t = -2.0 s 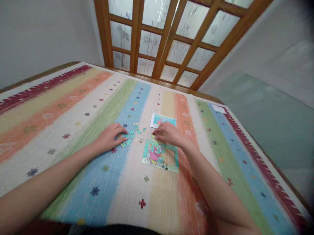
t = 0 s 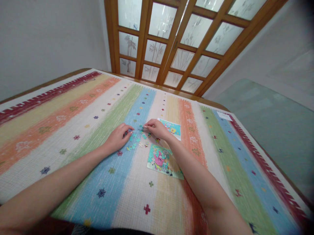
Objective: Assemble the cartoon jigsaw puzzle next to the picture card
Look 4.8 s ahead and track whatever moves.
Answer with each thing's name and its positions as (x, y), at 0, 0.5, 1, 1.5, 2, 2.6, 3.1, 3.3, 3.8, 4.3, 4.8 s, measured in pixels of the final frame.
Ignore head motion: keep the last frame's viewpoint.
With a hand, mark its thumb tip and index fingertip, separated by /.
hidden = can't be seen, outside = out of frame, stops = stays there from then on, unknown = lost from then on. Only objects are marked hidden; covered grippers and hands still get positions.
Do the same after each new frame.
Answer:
turquoise puzzle piece: (143, 127) (148, 133) (158, 138) (176, 151) (180, 149) (177, 149) (173, 156) (173, 170) (172, 171) (177, 147) (175, 146)
left hand: (132, 133)/(134, 131) (132, 133)/(134, 131) (132, 133)/(134, 131) (132, 134)/(134, 132) (132, 134)/(134, 132) (133, 134)/(134, 132) (133, 134)/(134, 132) (133, 134)/(134, 132) (133, 134)/(135, 132) (129, 134)/(131, 133) (129, 139)/(131, 138)
right hand: (144, 127)/(143, 129) (148, 133)/(148, 136) (160, 139)/(160, 141) (179, 153)/(177, 151) (184, 150)/(182, 149) (178, 150)/(178, 151) (180, 166)/(174, 165) (180, 170)/(175, 175) (180, 175)/(170, 180) (181, 150)/(179, 151) (179, 148)/(178, 149)

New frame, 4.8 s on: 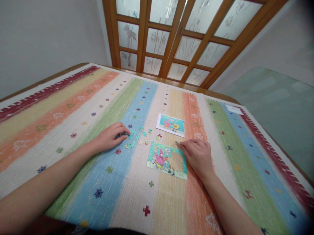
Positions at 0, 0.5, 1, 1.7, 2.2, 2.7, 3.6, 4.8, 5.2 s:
left hand: (127, 137)/(130, 135) (127, 138)/(131, 137) (134, 149)/(134, 140) (140, 143)/(134, 142) (158, 150)/(153, 150) (161, 156)/(154, 148) (150, 158)/(155, 149) (150, 157)/(156, 149) (145, 133)/(145, 130)
right hand: (182, 145)/(181, 146) (182, 146)/(179, 145) (182, 147)/(180, 145) (182, 146)/(179, 144) (160, 162)/(160, 156) (161, 162)/(162, 160) (155, 164)/(156, 151) (160, 160)/(158, 153) (180, 150)/(177, 144)

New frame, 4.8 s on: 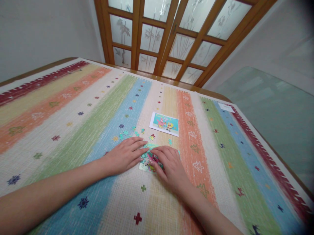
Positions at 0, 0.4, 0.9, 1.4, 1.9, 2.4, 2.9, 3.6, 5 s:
teal puzzle piece with dark and yellow markings: hidden hidden hidden (142, 130) (143, 129) (154, 146) (169, 157) (175, 159) (173, 166)
left hand: (143, 159)/(149, 150) (137, 133)/(137, 130) (145, 133)/(142, 130) (142, 132)/(142, 130) (142, 132)/(144, 130) (153, 150)/(156, 140) (168, 163)/(170, 154) (163, 162)/(161, 165) unknown
right hand: (152, 162)/(151, 154) (174, 151)/(171, 145) (185, 148)/(182, 143) (186, 150)/(182, 144) (184, 150)/(181, 145) (175, 154)/(170, 152) (171, 159)/(172, 166) (176, 161)/(178, 168) (175, 165)/(176, 171)

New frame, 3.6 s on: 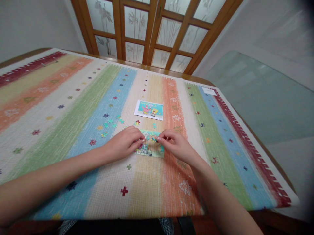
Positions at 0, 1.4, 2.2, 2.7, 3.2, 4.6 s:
teal puzzle piece with dark and yellow markings: (156, 138) (157, 146) (159, 142) (164, 131) (164, 127) (164, 127)
right hand: (156, 139)/(159, 145) (159, 145)/(160, 150) (161, 140)/(164, 147) (167, 132)/(167, 137) (166, 128)/(168, 133) (167, 129)/(166, 132)

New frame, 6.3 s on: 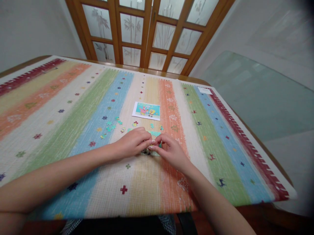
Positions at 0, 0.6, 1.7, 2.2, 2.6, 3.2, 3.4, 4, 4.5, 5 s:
yellow and brown patterned puzzle piece: (123, 131) (123, 131) (123, 131) (123, 131) (123, 129) (142, 137) (150, 140) (148, 141) stops
left hand: (154, 141)/(147, 147) (139, 157)/(147, 152) (140, 158)/(149, 150) (135, 147)/(137, 144) (123, 132)/(123, 128) (146, 148)/(143, 146) (150, 150)/(147, 148) (141, 153)/(148, 148) stops
right hand: (150, 147)/(154, 148) (149, 144)/(155, 149) (152, 146)/(152, 147) (152, 146)/(152, 147) (153, 146)/(152, 148) (154, 138)/(154, 146) (151, 141)/(154, 150) (148, 138)/(151, 139) (147, 139)/(151, 140) (154, 143)/(151, 143)

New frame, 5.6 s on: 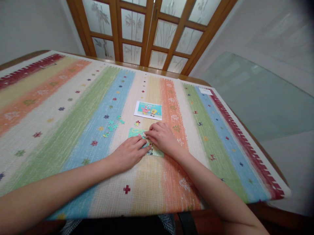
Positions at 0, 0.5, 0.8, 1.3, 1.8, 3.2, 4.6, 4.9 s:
teal puzzle piece with dark and yellow markings: (160, 131) (158, 134) (157, 135) (150, 135) (151, 134) (151, 136) (149, 136) (148, 136)
left hand: (145, 153)/(150, 148) (141, 144)/(147, 139) (140, 144)/(145, 137) stops
right hand: (147, 137)/(146, 135) (156, 130)/(155, 134) (159, 133)/(156, 130) (151, 134)/(152, 136) (152, 133)/(152, 134) (152, 134)/(154, 137) (149, 135)/(152, 140) (148, 135)/(151, 139)

